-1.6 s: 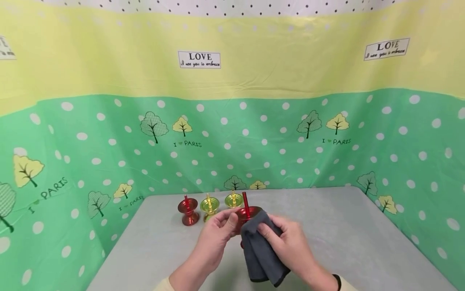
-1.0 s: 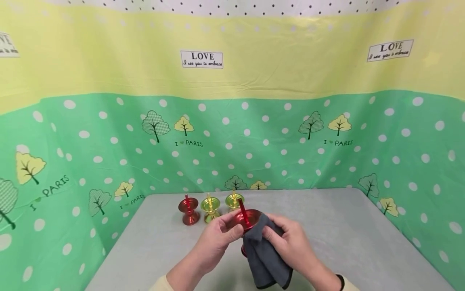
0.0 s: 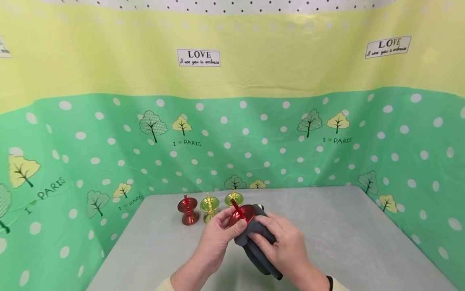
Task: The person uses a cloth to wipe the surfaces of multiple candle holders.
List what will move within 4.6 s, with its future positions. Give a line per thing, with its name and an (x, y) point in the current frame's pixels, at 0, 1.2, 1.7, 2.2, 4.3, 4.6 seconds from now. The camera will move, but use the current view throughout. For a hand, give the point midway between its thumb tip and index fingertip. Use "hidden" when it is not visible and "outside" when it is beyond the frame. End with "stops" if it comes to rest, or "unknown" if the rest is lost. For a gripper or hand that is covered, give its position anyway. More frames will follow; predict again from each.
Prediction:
red metal candle holder: (243, 217) (243, 225) (242, 219) (242, 222) (240, 223) (243, 227)

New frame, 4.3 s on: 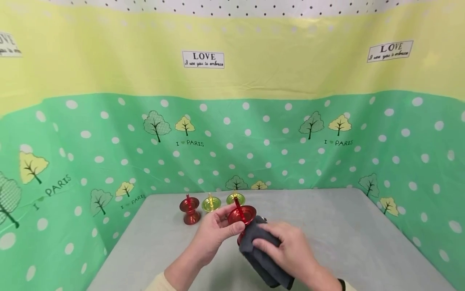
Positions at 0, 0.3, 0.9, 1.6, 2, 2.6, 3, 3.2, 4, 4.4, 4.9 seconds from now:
red metal candle holder: (243, 222) (246, 227) (248, 221) (243, 223) (243, 218) (244, 225) (245, 232) (248, 226) (241, 221) (244, 220) (245, 228)
dark gray cloth: (264, 255) (263, 250) (262, 238) (261, 250) (256, 245) (261, 251) (264, 256) (265, 250) (253, 251) (258, 249) (272, 260)

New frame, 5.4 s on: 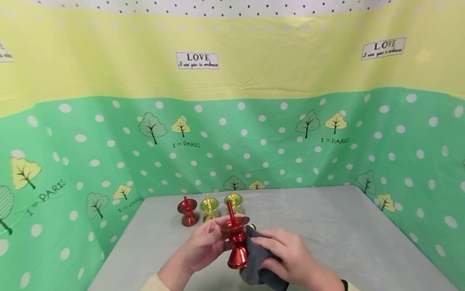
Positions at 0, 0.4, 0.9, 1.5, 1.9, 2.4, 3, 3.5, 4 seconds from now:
red metal candle holder: (237, 238) (242, 226) (237, 225) (242, 227) (245, 237) (246, 243) (248, 232) (255, 221) hidden
dark gray cloth: (259, 260) (257, 240) (251, 243) (269, 261) (270, 267) (273, 270) (269, 263) (267, 268) hidden
left hand: (231, 222) (234, 217) (234, 217) (241, 220) (244, 229) (244, 237) (246, 226) (251, 215) unknown
right hand: (252, 255) (254, 248) (248, 249) (253, 239) (255, 247) (257, 253) (256, 249) (259, 261) unknown

